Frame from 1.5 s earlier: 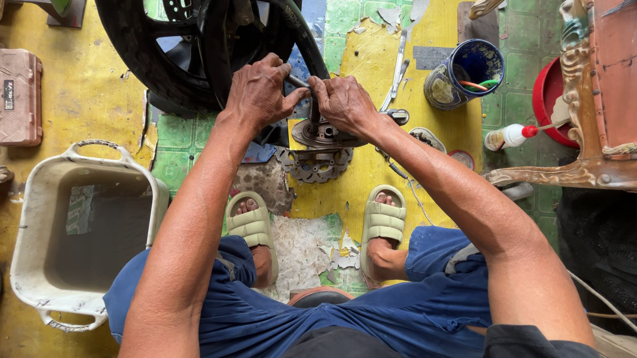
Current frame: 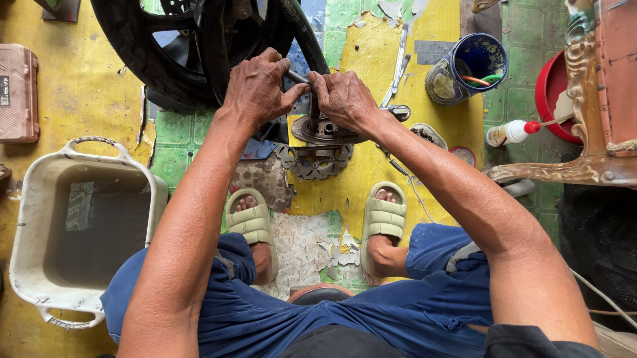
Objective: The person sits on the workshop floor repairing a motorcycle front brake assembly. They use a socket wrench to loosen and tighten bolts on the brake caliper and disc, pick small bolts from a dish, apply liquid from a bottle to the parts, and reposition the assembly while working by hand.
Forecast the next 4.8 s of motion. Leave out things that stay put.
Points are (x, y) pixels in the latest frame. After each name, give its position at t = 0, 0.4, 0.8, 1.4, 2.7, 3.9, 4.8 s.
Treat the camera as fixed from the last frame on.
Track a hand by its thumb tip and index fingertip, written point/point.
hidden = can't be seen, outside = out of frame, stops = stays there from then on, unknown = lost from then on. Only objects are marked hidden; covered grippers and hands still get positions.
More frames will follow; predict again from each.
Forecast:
left hand: (303, 90)/(285, 64) (304, 89)/(285, 61) (303, 89)/(285, 62) (303, 90)/(285, 62) (303, 91)/(284, 66) (310, 89)/(288, 69) (296, 90)/(281, 86)
right hand: (311, 74)/(319, 91) (310, 74)/(319, 92) (310, 74)/(319, 93) (309, 74)/(317, 92) (308, 72)/(314, 93) (316, 72)/(326, 79) (306, 80)/(306, 83)

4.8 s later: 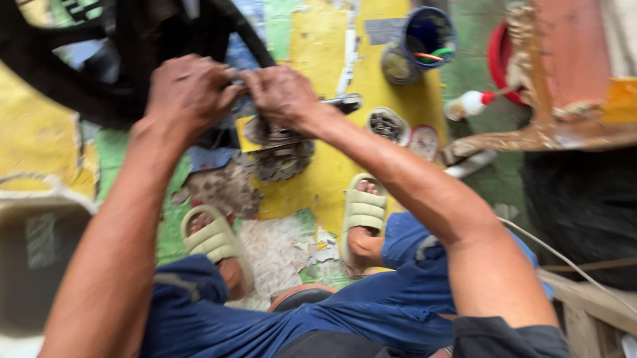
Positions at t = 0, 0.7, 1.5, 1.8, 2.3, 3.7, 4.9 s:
white squeeze bottle with red cap: (469, 104) (467, 103) (454, 95) (449, 43) (342, 185) (316, 182) (313, 195)
metal T-handle wrench: (242, 82) (253, 107) (258, 113) (271, 98) (288, 86) (290, 81) (288, 79)
left hand: (241, 92)/(224, 89) (227, 102)/(220, 82) (232, 109)/(225, 85) (250, 95)/(236, 86) (272, 97)/(254, 59) (288, 118)/(254, 61) (285, 117)/(256, 60)
right hand: (250, 79)/(252, 82) (450, 98)/(461, 103) (438, 89)/(471, 81) (430, 51)/(458, 20) (351, 198)/(347, 164) (316, 184)/(327, 179) (312, 206)/(316, 179)

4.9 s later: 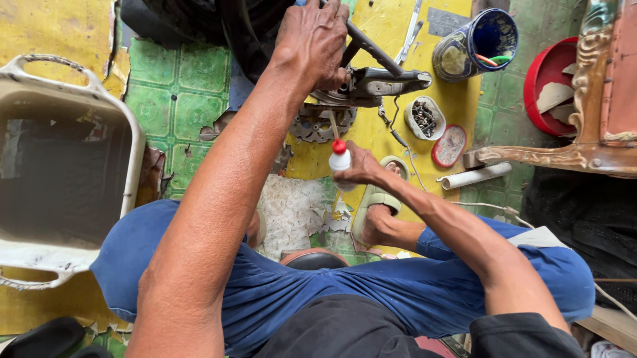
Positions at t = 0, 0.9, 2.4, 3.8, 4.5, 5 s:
white squeeze bottle with red cap: (341, 164) (270, 147) (270, 142) stops
metal T-handle wrench: (360, 39) (353, 42) (320, 35) (327, 29) stops
left hand: (343, 78)/(334, 9) (327, 77)/(333, 5) (318, 37)/(312, 18) (325, 35)/(303, 26) stops
right hand: (332, 175)/(339, 151) (252, 156)/(259, 111) (318, 45)/(333, 41) (327, 44)/(339, 43) stops

